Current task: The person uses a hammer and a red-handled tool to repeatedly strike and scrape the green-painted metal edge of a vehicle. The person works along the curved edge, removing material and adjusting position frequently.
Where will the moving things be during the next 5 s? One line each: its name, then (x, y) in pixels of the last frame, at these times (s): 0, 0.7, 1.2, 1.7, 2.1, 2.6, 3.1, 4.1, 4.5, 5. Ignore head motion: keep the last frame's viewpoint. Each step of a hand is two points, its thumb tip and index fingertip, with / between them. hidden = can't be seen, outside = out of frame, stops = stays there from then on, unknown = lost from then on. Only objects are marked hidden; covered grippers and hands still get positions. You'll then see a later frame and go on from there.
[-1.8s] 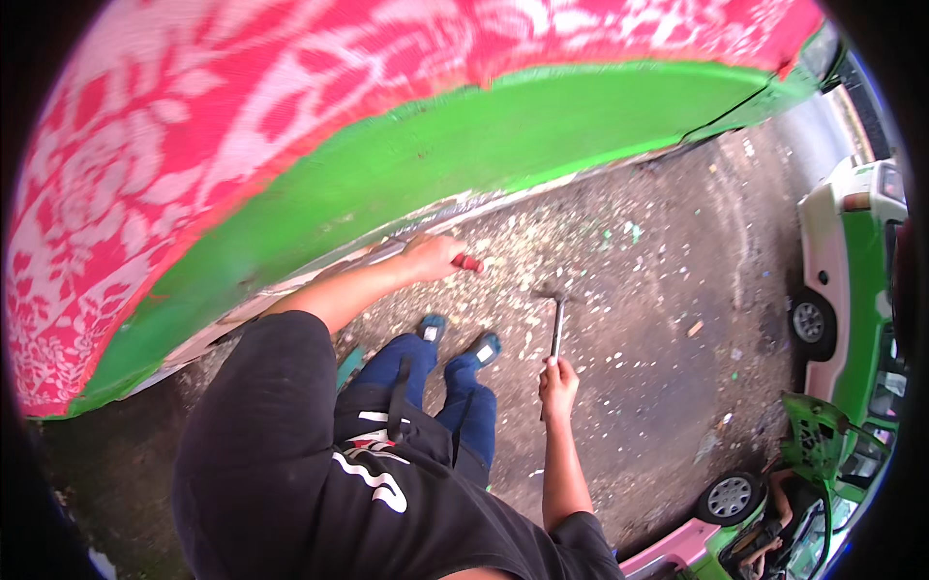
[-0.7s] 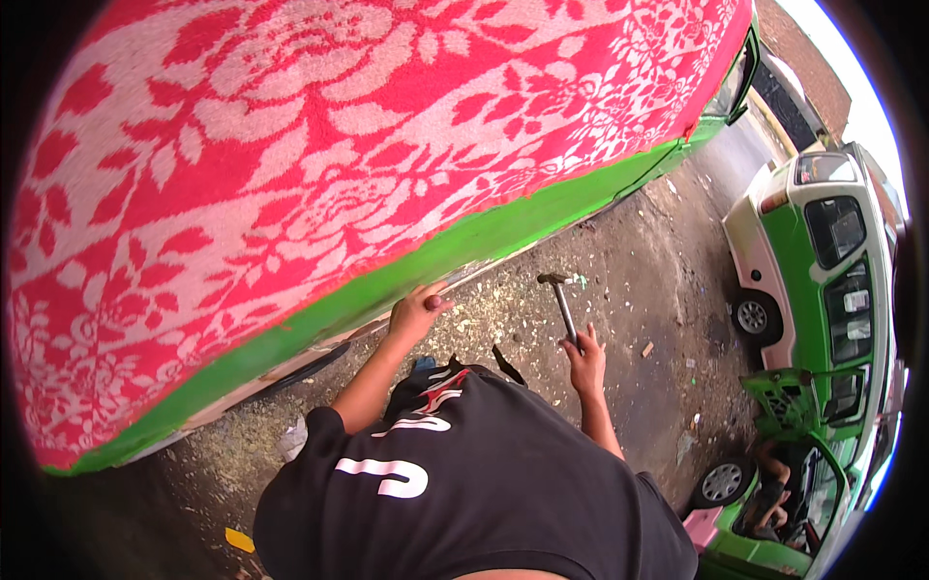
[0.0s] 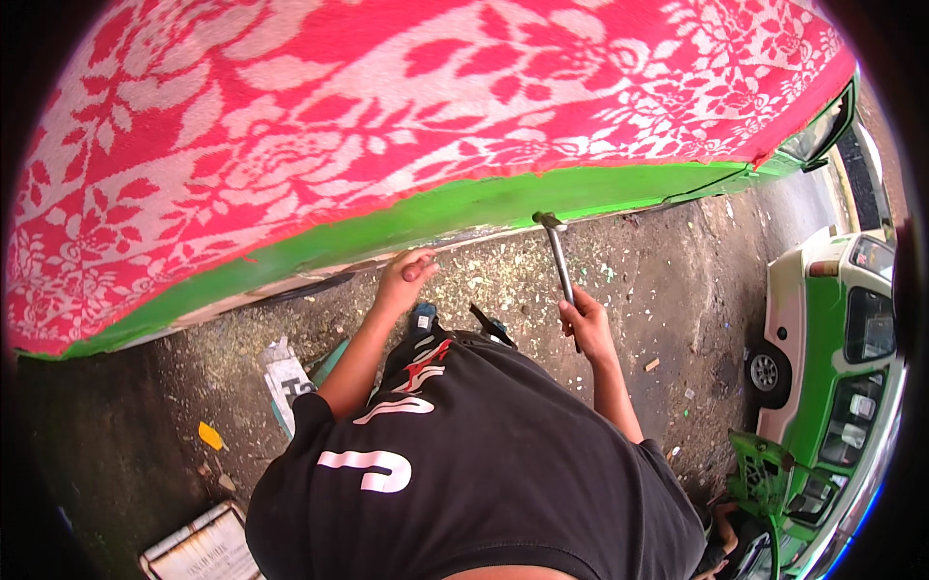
steel-handled hammer: (560, 264) (540, 303) (540, 277) (559, 304) (526, 337) (514, 346) (510, 343) (481, 314) (498, 319) (497, 321)
red-handled screwdriver: (414, 268) (418, 315) (404, 328) (421, 316) (427, 302) (419, 292) (418, 287) (419, 287) (422, 282) (433, 277)
left hand: (436, 267)/(432, 253) (439, 305)/(431, 294) (424, 317)/(415, 314) (422, 320)/(425, 313) (430, 304)/(437, 294) (422, 291)/(430, 279) (419, 286)/(426, 278) (418, 290)/(423, 283) (421, 284)/(427, 276) (433, 280)/(435, 274)
right hand: (561, 301)/(560, 296) (566, 327)/(580, 332) (539, 313)/(558, 327) (546, 337)/(560, 354) (523, 369)/(531, 381) (514, 376)/(519, 384) (511, 375)/(517, 383) (491, 344)/(495, 334) (507, 351)/(509, 344) (506, 352)/(511, 342)

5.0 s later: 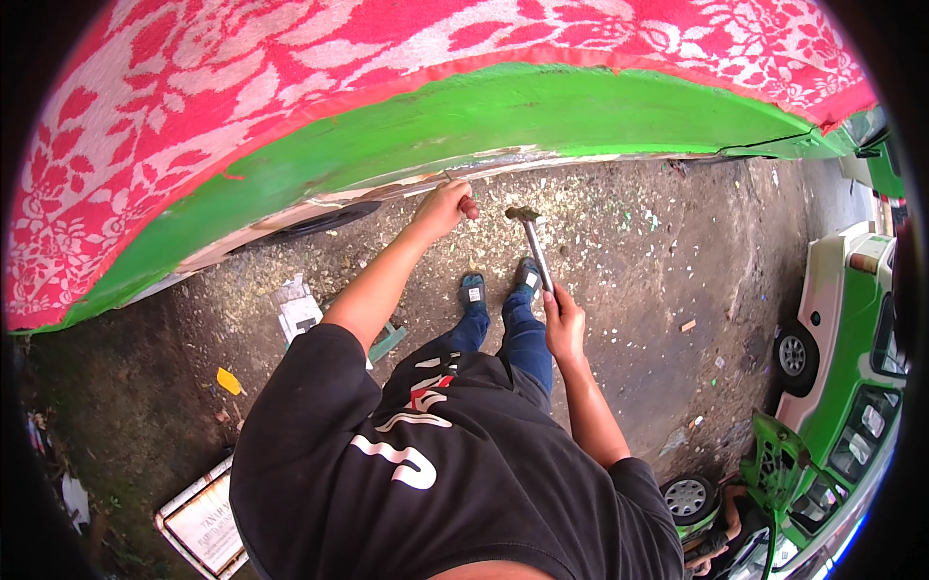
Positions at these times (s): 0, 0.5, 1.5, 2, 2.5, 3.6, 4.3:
steel-handled hammer: (539, 257) (526, 243) (564, 259) (562, 252) (557, 250) (565, 254) (549, 242)
red-handled screwdriver: (464, 203) (464, 199) (489, 201) (493, 200) (488, 197) (501, 198) (502, 195)
left hand: (464, 206)/(467, 199) (463, 202)/(466, 198) (486, 206)/(486, 203) (492, 205)/(492, 200) (487, 202)/(486, 196) (497, 204)/(497, 198) (500, 199)/(497, 194)
right hand: (547, 294)/(553, 283) (535, 280)/(542, 261) (564, 298)/(570, 287) (562, 291)/(574, 275) (546, 285)/(557, 268) (544, 275)/(538, 268) (541, 272)/(537, 265)

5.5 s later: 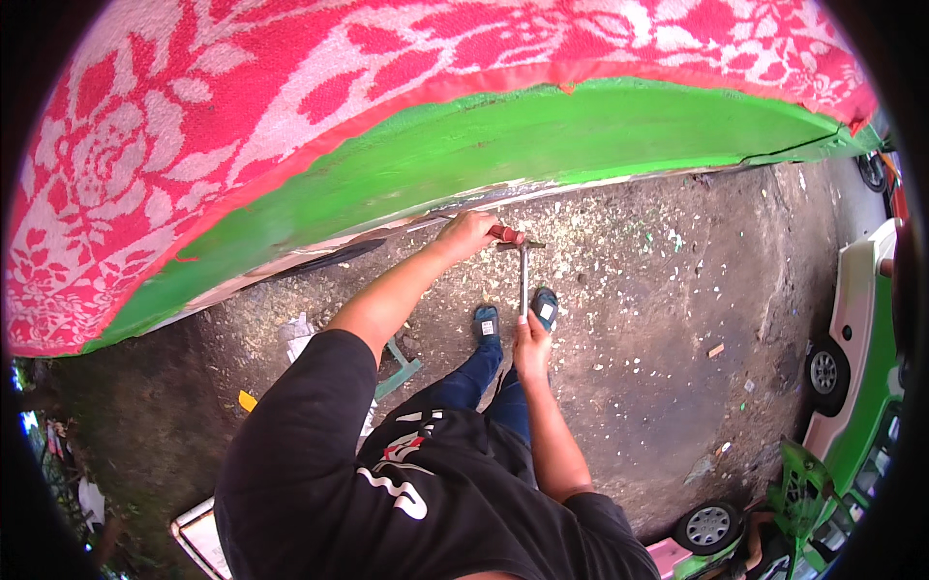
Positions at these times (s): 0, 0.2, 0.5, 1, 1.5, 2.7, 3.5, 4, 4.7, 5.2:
steel-handled hammer: (524, 281) (576, 286) (582, 279) (572, 279) (571, 282) (576, 291) (567, 296) (563, 294) (545, 286) (583, 281)
red-handled screwdriver: (496, 231) (497, 230) (469, 235) (496, 245) (495, 246) (494, 244) (481, 249) (483, 254) (493, 235) (489, 237)
left hand: (496, 238)/(493, 234) (496, 237)/(491, 231) (471, 243)/(467, 236) (493, 251)/(489, 244) (490, 251)/(489, 242) (494, 251)/(495, 241) (485, 252)/(477, 248) (482, 256)/(478, 254) (491, 243)/(488, 241) (488, 240)/(488, 236)
right hand: (526, 318)/(526, 309) (549, 316)/(543, 304) (566, 310)/(562, 299) (562, 314)/(557, 309) (563, 318)/(557, 310) (562, 327)/(556, 316) (558, 334)/(551, 324) (556, 332)/(549, 322) (539, 324)/(536, 313) (555, 316)/(551, 306)

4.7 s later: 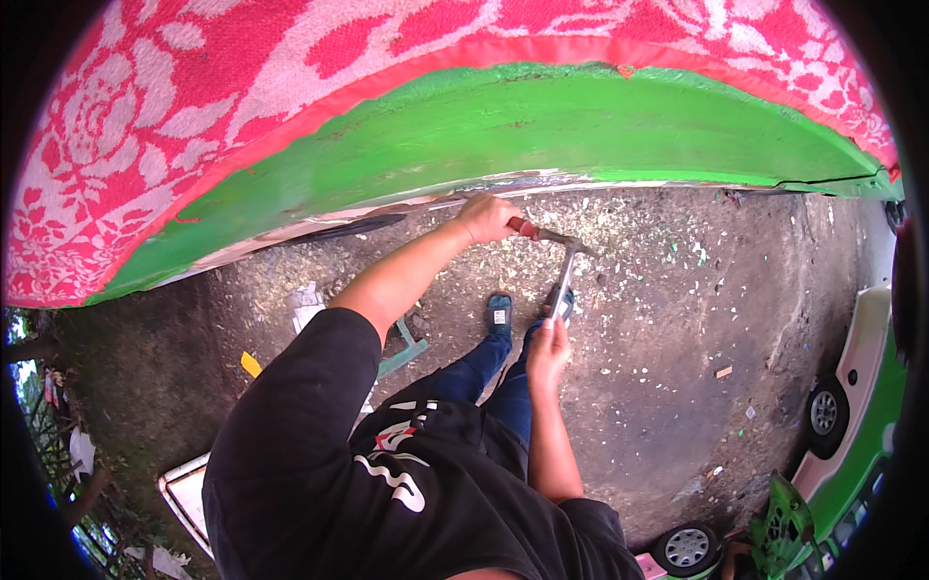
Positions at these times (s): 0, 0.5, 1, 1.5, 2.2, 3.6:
steel-handled hammer: (563, 281) (602, 281) (562, 277) (595, 284) (575, 291) (607, 311)
red-handled screwdriver: (514, 222) (509, 223) (504, 230) (502, 231) (484, 236) (430, 279)
left hand: (511, 229)/(508, 227) (509, 226)/(509, 222) (501, 234)/(502, 230) (501, 235)/(503, 229) (498, 233)/(479, 233) (443, 270)/(424, 278)
right hand: (552, 320)/(550, 309) (570, 314)/(567, 303) (555, 314)/(554, 304) (576, 322)/(573, 309) (564, 333)/(565, 318) (601, 361)/(614, 366)

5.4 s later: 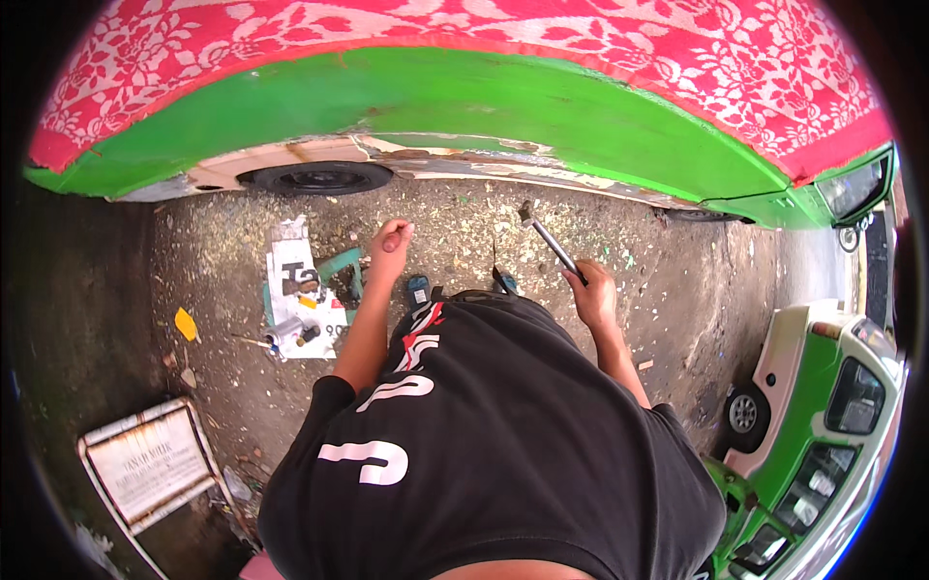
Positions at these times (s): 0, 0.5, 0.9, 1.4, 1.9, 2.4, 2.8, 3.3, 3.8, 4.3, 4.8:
steel-handled hammer: (555, 248) (548, 300) (558, 284) (546, 249) (541, 264) (511, 271) (516, 267) (511, 245) (500, 248) (511, 241) (533, 255)
red-handled screwdriver: (392, 239) (430, 228) (468, 223) (484, 207) (484, 207) (487, 205) (485, 204) (484, 204) (491, 195) (499, 193) (476, 205)
left hand: (413, 227)/(409, 228) (447, 227)/(442, 224) (486, 220)/(479, 215) (496, 202)/(489, 199) (498, 200)/(489, 198) (498, 198)/(491, 196) (497, 195)/(490, 196) (495, 204)/(490, 200) (504, 192)/(494, 192) (505, 193)/(497, 191) (489, 199)/(482, 197)
right hand: (570, 272)/(577, 268) (550, 331)/(560, 334) (559, 307)/(566, 309) (549, 269)/(553, 270) (545, 285)/(551, 284) (522, 280)/(527, 276) (523, 276)/(529, 271) (518, 267)/(525, 266) (511, 268)/(517, 267) (517, 262)/(522, 261) (533, 266)/(532, 268)

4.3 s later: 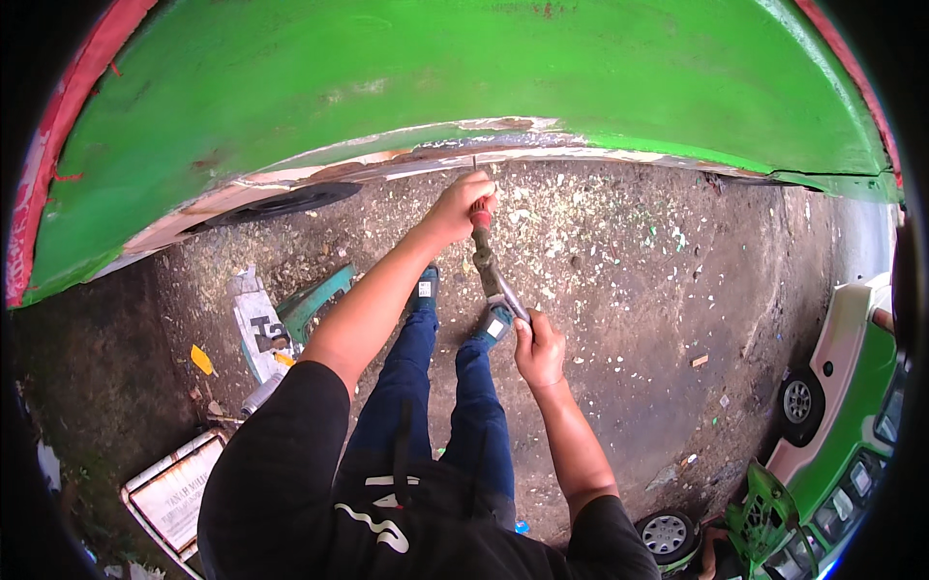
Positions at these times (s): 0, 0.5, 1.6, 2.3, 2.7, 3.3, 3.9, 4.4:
steel-handled hammer: (504, 290) (539, 312) (516, 359) (526, 319) (509, 319) (526, 300) (509, 319) (539, 310)
red-handled screwdriver: (479, 212) (449, 233) (472, 221) (465, 225) (463, 224) (468, 216) (473, 209) (445, 233)
left hand: (490, 208)/(474, 210) (468, 219)/(456, 219) (486, 212)/(473, 214) (482, 214)/(468, 216) (478, 211)/(468, 213) (484, 203)/(471, 205) (493, 196)/(477, 200) (463, 224)/(447, 226)
right hand: (514, 326)/(523, 320) (538, 333)/(538, 332) (522, 347)/(526, 341) (527, 346)/(531, 341) (517, 347)/(522, 343) (524, 332)/(529, 327) (517, 325)/(524, 318) (540, 344)/(544, 340)

